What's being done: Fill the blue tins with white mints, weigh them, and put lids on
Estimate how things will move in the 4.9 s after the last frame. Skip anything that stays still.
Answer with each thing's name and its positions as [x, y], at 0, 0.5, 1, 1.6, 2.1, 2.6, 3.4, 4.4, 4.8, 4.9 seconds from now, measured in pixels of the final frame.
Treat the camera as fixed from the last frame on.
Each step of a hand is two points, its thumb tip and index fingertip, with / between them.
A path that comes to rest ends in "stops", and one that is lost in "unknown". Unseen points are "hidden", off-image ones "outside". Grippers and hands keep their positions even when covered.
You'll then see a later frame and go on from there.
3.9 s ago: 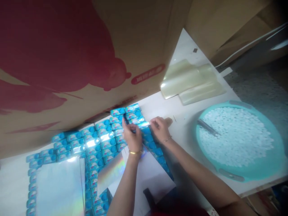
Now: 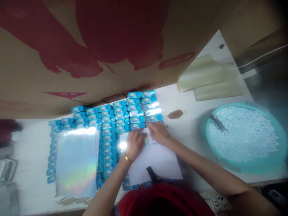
narrow sticker backing sheet: [145, 138] [145, 131] [145, 131] [145, 131] [145, 131] [145, 131] [148, 128] [148, 142] [150, 141] [150, 141]
holographic sticker: hidden [144, 107] [153, 102] [153, 101] [153, 104] [153, 104] hidden hidden hidden hidden
holographic sticker: hidden hidden hidden hidden hidden hidden hidden [141, 136] [155, 124] [157, 120]
left hand: [144, 139]/[146, 137] [143, 106]/[138, 108] [150, 100]/[146, 102] [147, 99]/[147, 100] [146, 99]/[146, 99] [145, 100]/[146, 99] [142, 125]/[142, 122] [141, 141]/[139, 142] [153, 125]/[150, 127] [154, 122]/[152, 123]
right hand: [149, 127]/[149, 130] [157, 117]/[158, 109] [159, 97]/[159, 101] [158, 97]/[158, 99] [154, 105]/[154, 97] [153, 105]/[154, 98] [147, 130]/[146, 118] [152, 134]/[148, 131] [163, 124]/[162, 126] [165, 120]/[165, 122]

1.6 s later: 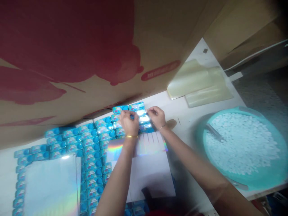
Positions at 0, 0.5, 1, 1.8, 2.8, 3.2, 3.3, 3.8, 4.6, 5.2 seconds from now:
narrow sticker backing sheet: [137, 146] [137, 146] [137, 146] [140, 149] [139, 170] [141, 168] [141, 168] [141, 168] [141, 168] [138, 175]
holographic sticker: hidden hidden hidden hidden [131, 161] [147, 143] [149, 138] [150, 130] [150, 132] [147, 133]
left hand: [135, 114]/[135, 115] [134, 114]/[134, 114] [133, 115]/[134, 114] [131, 147]/[132, 143] [129, 175]/[127, 175] [143, 148]/[140, 150] [145, 143]/[143, 145] [147, 136]/[146, 138] [138, 147]/[142, 139] [129, 172]/[131, 164]
right hand: [148, 110]/[148, 113] [144, 121]/[143, 111] [142, 120]/[143, 111] [138, 152]/[136, 139] [143, 160]/[139, 154] [154, 146]/[154, 148] [157, 141]/[157, 142] [159, 130]/[156, 132] [162, 138]/[156, 132] [138, 166]/[140, 166]

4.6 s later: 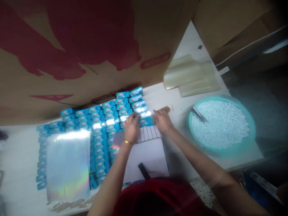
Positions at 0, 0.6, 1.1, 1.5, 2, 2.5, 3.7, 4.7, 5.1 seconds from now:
narrow sticker backing sheet: [138, 136] [135, 141] [134, 145] [135, 140] [135, 140] [135, 140] [131, 146] [134, 145] [134, 145]
holographic sticker: hidden hidden [121, 149] [144, 126] [149, 120] [147, 120] [145, 120] stops
left hand: [136, 122]/[139, 117] [128, 140]/[130, 136] [123, 155]/[122, 157] [139, 128]/[136, 129] [143, 122]/[143, 123] [142, 126]/[144, 120] [122, 147]/[125, 142] [144, 129]/[141, 131] [145, 128]/[145, 131]
right hand: [155, 117]/[151, 113] [135, 136]/[136, 137] [135, 137]/[133, 135] [150, 126]/[151, 127] [155, 117]/[156, 121] [156, 120]/[152, 116] [131, 139]/[133, 142] [156, 126]/[157, 129] [157, 123]/[157, 126]

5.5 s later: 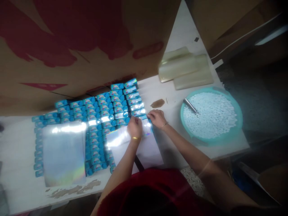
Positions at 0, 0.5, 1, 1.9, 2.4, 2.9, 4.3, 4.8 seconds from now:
narrow sticker backing sheet: [126, 134] [126, 134] [125, 138] [108, 140] [109, 137] [109, 137] hidden hidden
holographic sticker: hidden hidden hidden hidden [111, 149] [148, 125] hidden hidden
left hand: [139, 120]/[138, 120] [138, 127]/[140, 119] [117, 140]/[114, 135] [90, 161]/[92, 159] [106, 152]/[103, 154] [142, 127]/[142, 129] unknown
right hand: [149, 115]/[149, 117] [153, 120]/[146, 118] [131, 133]/[127, 127] [101, 136]/[103, 138] [117, 146]/[121, 147] [155, 124]/[155, 127] [145, 122]/[143, 115] unknown

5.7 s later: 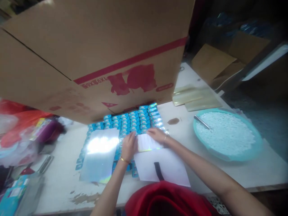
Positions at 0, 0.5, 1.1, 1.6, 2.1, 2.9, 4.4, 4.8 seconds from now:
narrow sticker backing sheet: [148, 142] [145, 143] [135, 136] [135, 136] [135, 136] [135, 136] [140, 137] [139, 134]
holographic sticker: hidden hidden [144, 143] [168, 137] [168, 136] [162, 133] hidden hidden
holographic sticker: hidden hidden hidden hidden hidden hidden [118, 152] [160, 152]
left hand: [136, 140]/[137, 133] [133, 147]/[134, 146] [140, 145]/[138, 146] [163, 138]/[163, 140] [163, 137]/[162, 138] [121, 135]/[119, 132] [114, 155]/[112, 157] [155, 152]/[154, 155]
right hand: [147, 133]/[149, 137] [145, 134]/[148, 138] [150, 141]/[150, 146] [173, 136]/[175, 141] [172, 136]/[173, 139] [172, 133]/[169, 127] [122, 136]/[123, 137] [164, 150]/[168, 154]

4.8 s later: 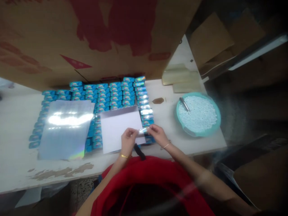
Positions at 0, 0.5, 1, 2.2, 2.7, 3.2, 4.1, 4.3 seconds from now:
white paper sheet: [119, 131] [119, 131] [119, 131] hidden outside [19, 138] stops
stack of holographic sheets: [67, 130] [67, 130] [67, 130] [67, 130] [67, 130] [65, 136] [51, 138] [46, 138]
holographic sticker: [143, 130] [152, 122] [150, 122] hidden hidden hidden hidden hidden
left hand: [138, 130]/[136, 133] [147, 122]/[147, 123] [146, 122]/[145, 118] unknown
right hand: [148, 128]/[150, 132] [157, 120]/[157, 123] [157, 121]/[156, 119] [189, 181]/[159, 149] unknown

